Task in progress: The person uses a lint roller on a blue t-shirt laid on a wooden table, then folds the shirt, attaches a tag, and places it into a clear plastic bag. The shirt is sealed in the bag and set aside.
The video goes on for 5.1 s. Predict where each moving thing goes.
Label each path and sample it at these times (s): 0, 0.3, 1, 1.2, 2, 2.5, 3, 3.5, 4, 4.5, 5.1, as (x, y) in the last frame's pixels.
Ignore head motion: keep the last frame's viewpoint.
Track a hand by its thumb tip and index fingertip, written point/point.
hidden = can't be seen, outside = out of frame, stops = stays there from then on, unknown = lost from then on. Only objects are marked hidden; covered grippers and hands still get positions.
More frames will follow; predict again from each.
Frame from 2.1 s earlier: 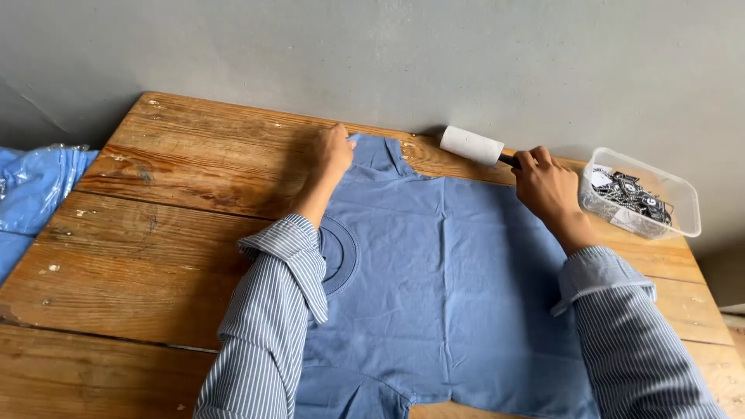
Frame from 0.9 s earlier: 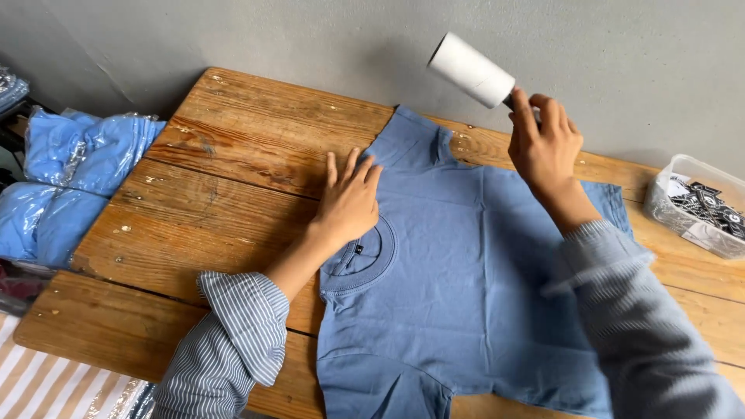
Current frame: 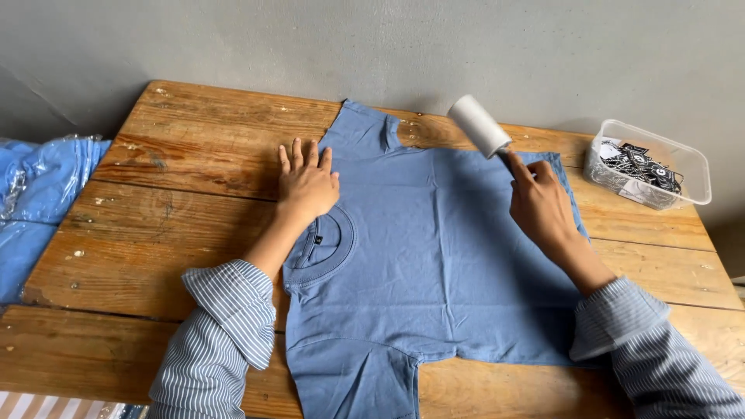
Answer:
blue t-shirt: (438, 250) (438, 250) (438, 250) (438, 250) (438, 250) (438, 250) (438, 250) (438, 250) (473, 251) (468, 254) (484, 255)
white lint roller with grey handle: (483, 130) (420, 237) (591, 142) (549, 172) (567, 220) (560, 223) (497, 300) (625, 248) (606, 277) (565, 302) (596, 282)
left hand: (335, 176)/(326, 153) (378, 182)/(368, 153) (378, 179)/(370, 152) (378, 177)/(370, 150) (391, 190)/(385, 164) (398, 217)/(392, 182) (398, 218)/(392, 184) (399, 216)/(391, 183) (550, 172)/(552, 167) (562, 179)/(561, 173) (577, 132)/(580, 122)
right hand: (518, 184)/(511, 154) (480, 294)/(455, 260) (614, 204)/(611, 166) (575, 255)/(573, 215) (597, 306)/(596, 262) (601, 300)/(587, 253) (564, 376)/(538, 338) (648, 323)/(644, 281) (617, 344)/(615, 321) (599, 358)/(603, 330) (629, 343)/(640, 326)

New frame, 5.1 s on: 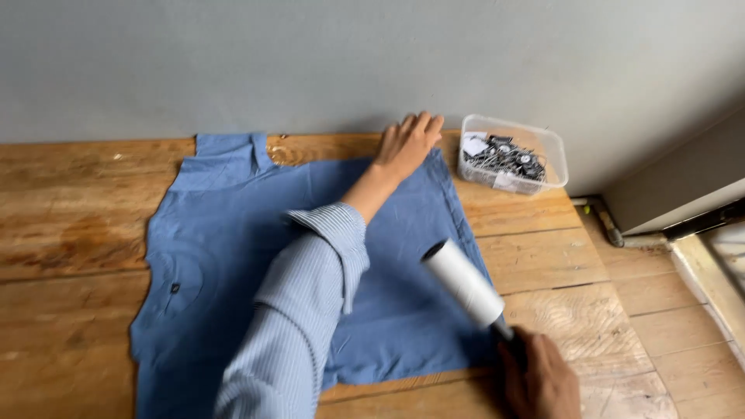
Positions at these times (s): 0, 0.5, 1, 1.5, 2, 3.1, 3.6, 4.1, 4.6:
blue t-shirt: (370, 277) (303, 288) stops
white lint roller with grey handle: (469, 290) (413, 341) (495, 287) (492, 266) (284, 292) outside (290, 349) (381, 293) (355, 302)
left hand: (438, 135)/(434, 125) (294, 273)/(281, 233) (289, 271)/(284, 233) (299, 268)/(290, 230) (224, 250)/(226, 217) (215, 242)/(228, 219) (216, 241)/(228, 218) (296, 392)/(305, 336) outside/(305, 377)
right hand: (503, 350)/(511, 330) outside/(451, 375) (543, 361)/(533, 317) (543, 325)/(524, 284) (375, 336)/(336, 305) outside (387, 398)/(354, 370) (460, 338)/(440, 307) (447, 333)/(420, 303)

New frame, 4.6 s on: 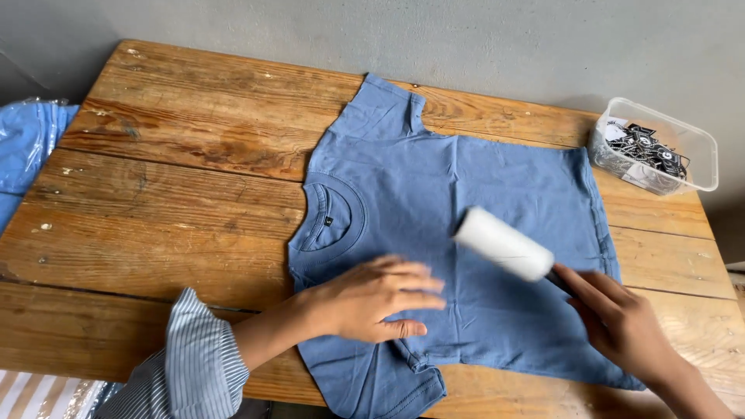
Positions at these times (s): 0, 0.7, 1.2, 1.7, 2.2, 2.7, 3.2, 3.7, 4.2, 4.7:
blue t-shirt: (449, 242) (449, 242) (468, 245) (609, 3) (472, 260) (442, 262) stops
white lint roller with grey handle: (512, 248) (500, 97) (508, 96) (508, 96) (508, 96) (508, 96) (493, 90) (396, 97) (430, 87) (425, 142)
left hand: (424, 331)/(444, 304) (414, 226)/(426, 208) (396, 106)/(388, 103) outside (314, 332)/(321, 328) (377, 208)/(384, 184) (368, 151)/(365, 125) (354, 164)/(339, 143) (323, 152)/(335, 133) (319, 148)/(330, 129)
right hand: (576, 302)/(558, 267) (544, 124)/(536, 102) (569, 184)/(565, 174) outside (625, 331)/(614, 319) (588, 186)/(579, 172) (537, 117)/(539, 100) (442, 127)/(437, 107) (474, 148)/(471, 127) (470, 182)/(461, 157)

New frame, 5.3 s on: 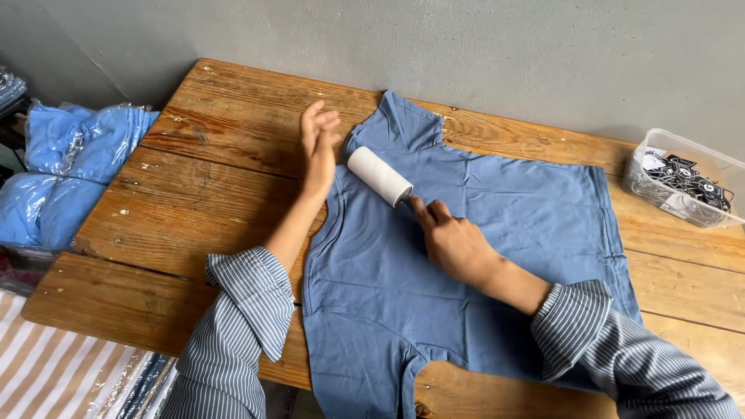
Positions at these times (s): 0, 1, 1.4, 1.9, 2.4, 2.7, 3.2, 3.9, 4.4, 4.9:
white lint roller with grey handle: (385, 180) (551, 160) (550, 191) (665, 151) (556, 224) (638, 207) (545, 268) (552, 302) (735, 280) (626, 263)
left hand: (327, 126)/(321, 104) (416, 199)/(406, 161) (473, 184)/(463, 151) (479, 175)/(467, 143) (454, 192)/(449, 163) (449, 194)/(444, 163) (457, 242)/(451, 201) (456, 245)/(451, 203) (454, 241)/(450, 209) (402, 212)/(403, 182)
right hand: (435, 235)/(415, 202) (573, 228)/(569, 188) (582, 263)/(571, 221) (656, 244)/(669, 202) (580, 306)/(568, 261) (656, 273)/(646, 235) (577, 364)/(565, 310) (578, 398)/(576, 349) (714, 368)/(728, 336) (647, 344)/(650, 305)

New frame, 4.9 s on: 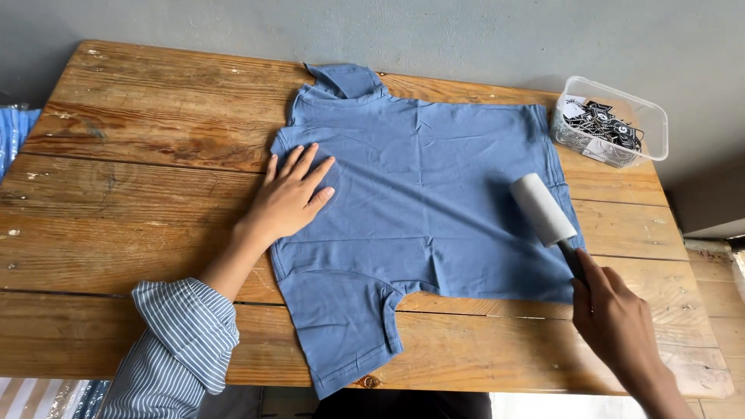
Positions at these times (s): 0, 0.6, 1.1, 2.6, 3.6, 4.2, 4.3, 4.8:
blue t-shirt: (421, 196) (421, 196) (421, 196) (425, 219) (420, 192) (423, 211) (423, 211) (427, 205)
white lint roller with grey handle: (547, 215) (330, 334) (335, 212) (462, 76) stops
left hand: (335, 191)/(334, 158) (317, 184)/(325, 158) (272, 165)/(289, 124) (324, 359)/(314, 354) (306, 169)/(299, 128) (339, 178)/(333, 138) (334, 119)/(312, 82) (328, 109)/(324, 111)
right hand: (573, 286)/(574, 250) (419, 379)/(388, 349) (399, 268)/(374, 239) (565, 338)/(550, 315) (563, 227)/(544, 217) (562, 247)/(536, 216) (539, 180)/(524, 150) (546, 159)/(541, 157)

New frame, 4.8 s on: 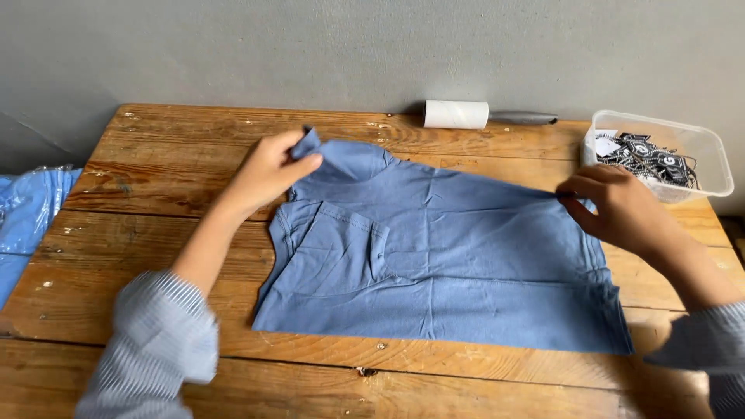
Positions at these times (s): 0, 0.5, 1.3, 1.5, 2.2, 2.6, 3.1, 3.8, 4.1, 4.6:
blue t-shirt: (431, 254) (437, 274) (432, 263) stops
white lint roller with grey handle: (464, 115) (464, 115) (464, 115) (464, 115) (425, 172) (447, 187) (511, 206) (606, 214) (432, 324) (655, 198)
left hand: (320, 163)/(317, 165) (290, 213)/(295, 184) (343, 265)/(352, 220) (316, 237)/(311, 194) (328, 230)/(321, 203) (318, 233)/(306, 202) (318, 232)/(305, 197) (318, 231)/(305, 196) (349, 258)/(334, 216) (361, 252)/(347, 206)
right hand: (563, 199)/(557, 197) (569, 239)/(559, 215) (522, 282)/(505, 230) (540, 213)/(526, 182) (469, 213)/(470, 194) (491, 228)/(485, 203) (552, 269)/(538, 228) (640, 291)/(629, 244) (518, 405)/(479, 352) (641, 289)/(661, 255)

